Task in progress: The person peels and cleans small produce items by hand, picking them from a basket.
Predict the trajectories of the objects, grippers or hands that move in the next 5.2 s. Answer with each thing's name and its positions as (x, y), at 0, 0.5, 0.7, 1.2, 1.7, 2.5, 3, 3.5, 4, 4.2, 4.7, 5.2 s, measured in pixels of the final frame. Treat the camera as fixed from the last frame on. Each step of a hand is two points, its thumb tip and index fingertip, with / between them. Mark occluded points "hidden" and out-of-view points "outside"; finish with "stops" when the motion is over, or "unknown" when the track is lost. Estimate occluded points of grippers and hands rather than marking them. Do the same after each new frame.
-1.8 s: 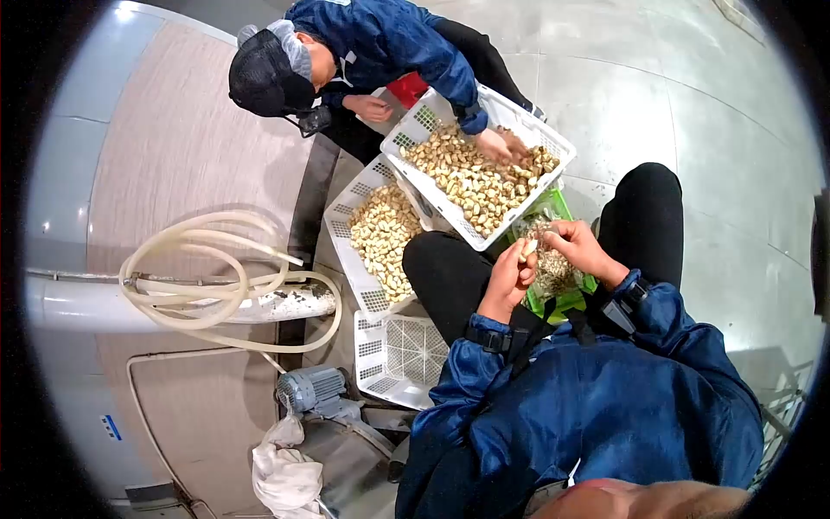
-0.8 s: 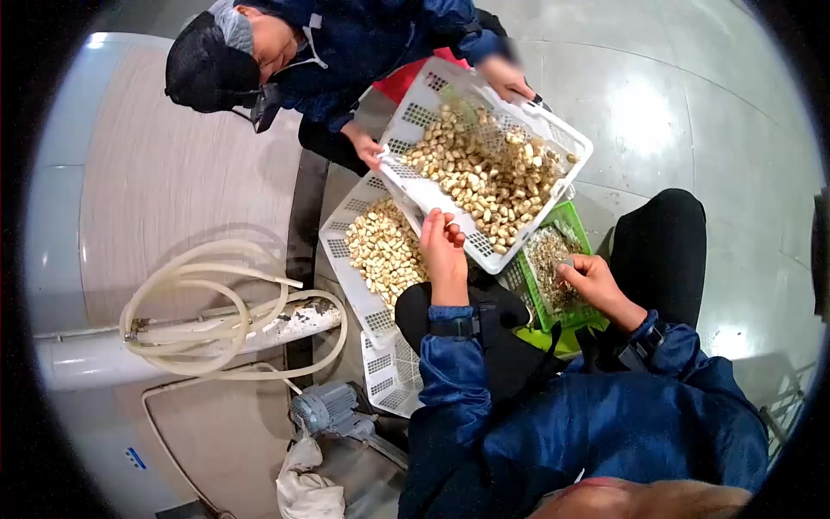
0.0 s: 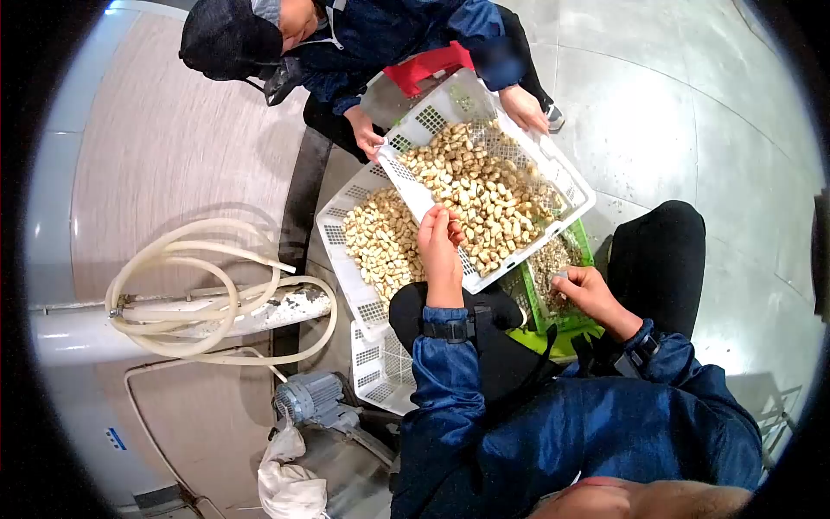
handful of pale garlic-like bulbs: hidden hidden hidden hidden hidden hidden (492, 205) (539, 292) (541, 296) (545, 300) (546, 293) (550, 292)
left hand: (440, 210)/(445, 205) (495, 207)/(488, 198) (513, 225)/(509, 207) (526, 222)/(536, 214) (521, 232)/(530, 221) (518, 243)/(521, 232) (506, 205)/(499, 196) (528, 275)/(529, 265) (552, 287)/(544, 281) (559, 295)/(553, 291) (561, 287)/(559, 282) (563, 288)/(562, 283)
right hand: (554, 280)/(556, 294) (557, 278)/(557, 292) (557, 278)/(558, 291) (558, 274)/(562, 288) (553, 277)/(557, 291) (552, 285)/(554, 298) (551, 288)/(557, 302) (551, 282)/(560, 293) (548, 285)/(564, 288) (552, 287)/(566, 288) (555, 280)/(572, 283) (559, 279)/(570, 279)

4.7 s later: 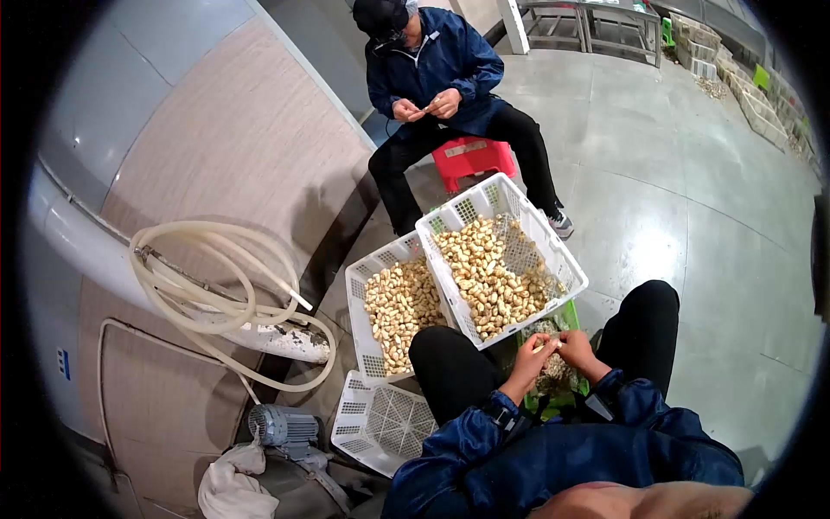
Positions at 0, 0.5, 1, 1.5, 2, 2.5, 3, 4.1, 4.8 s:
handful of pale garlic-like bulbs: (541, 346) (544, 346) (535, 348) (530, 345) (535, 351) (533, 350) (532, 355) stops
left hand: (554, 340)/(552, 340) (555, 341)/(554, 341) (537, 337)/(537, 329) (531, 336)/(530, 326) (535, 342)/(535, 334) (535, 346)/(534, 341) stops

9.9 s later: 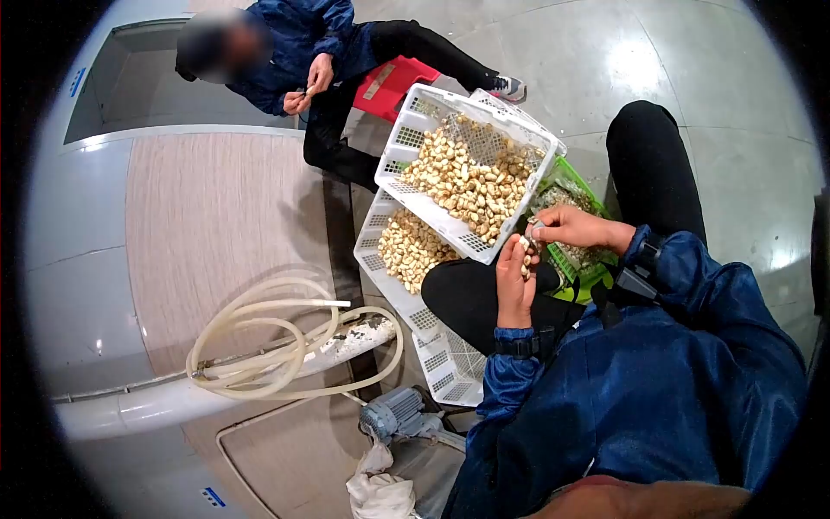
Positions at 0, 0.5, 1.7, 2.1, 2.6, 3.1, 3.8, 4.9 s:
handful of pale garlic-like bulbs: (525, 261) (523, 261) (524, 258) (522, 261) (451, 269) (513, 262) (520, 259) (519, 255)
left hand: (515, 244)/(518, 234) (516, 245)/(516, 237) (512, 240)/(519, 235) (503, 240)/(518, 236) (430, 254)/(434, 250) (506, 244)/(504, 235) (514, 245)/(514, 237) (525, 250)/(518, 236)

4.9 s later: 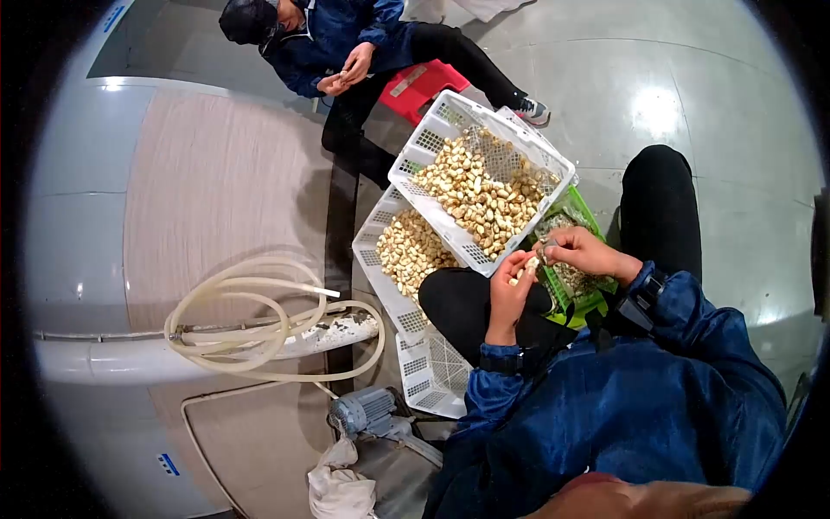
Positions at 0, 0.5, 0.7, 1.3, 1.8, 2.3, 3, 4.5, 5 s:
left hand: (532, 267)/(527, 253) (526, 267)/(529, 256) (529, 263)/(529, 255) (522, 260)/(526, 256) (522, 255)/(529, 252) (518, 258)/(522, 249) (525, 263)/(524, 254) (520, 265)/(522, 254) (507, 259)/(518, 256)

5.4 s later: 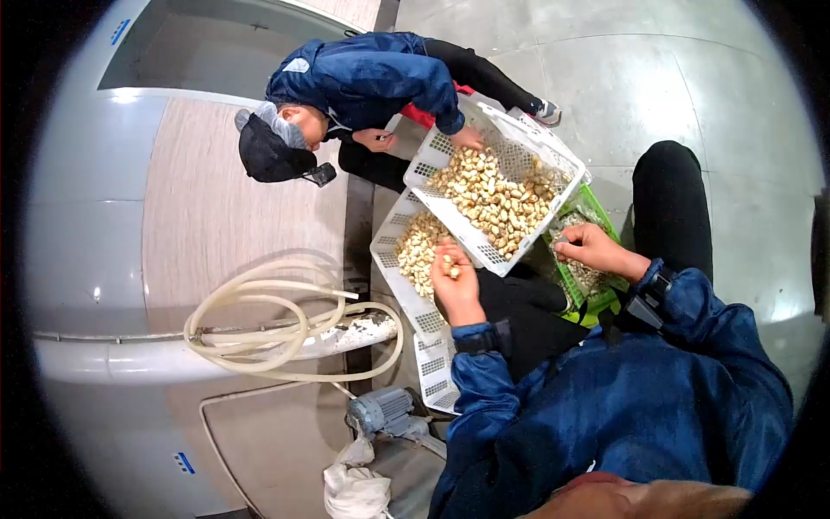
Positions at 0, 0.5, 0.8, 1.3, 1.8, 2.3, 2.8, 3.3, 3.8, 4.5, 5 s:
handful of pale garlic-like bulbs: (450, 267) (535, 277) (534, 278) (538, 286) (538, 278) (536, 279) (538, 279) stops
left hand: (439, 255)/(439, 238) (535, 266)/(531, 244) (537, 271)/(530, 249) (527, 262)/(534, 256) (530, 258)/(534, 248) (526, 259)/(533, 250) (533, 261)/(531, 252) stops

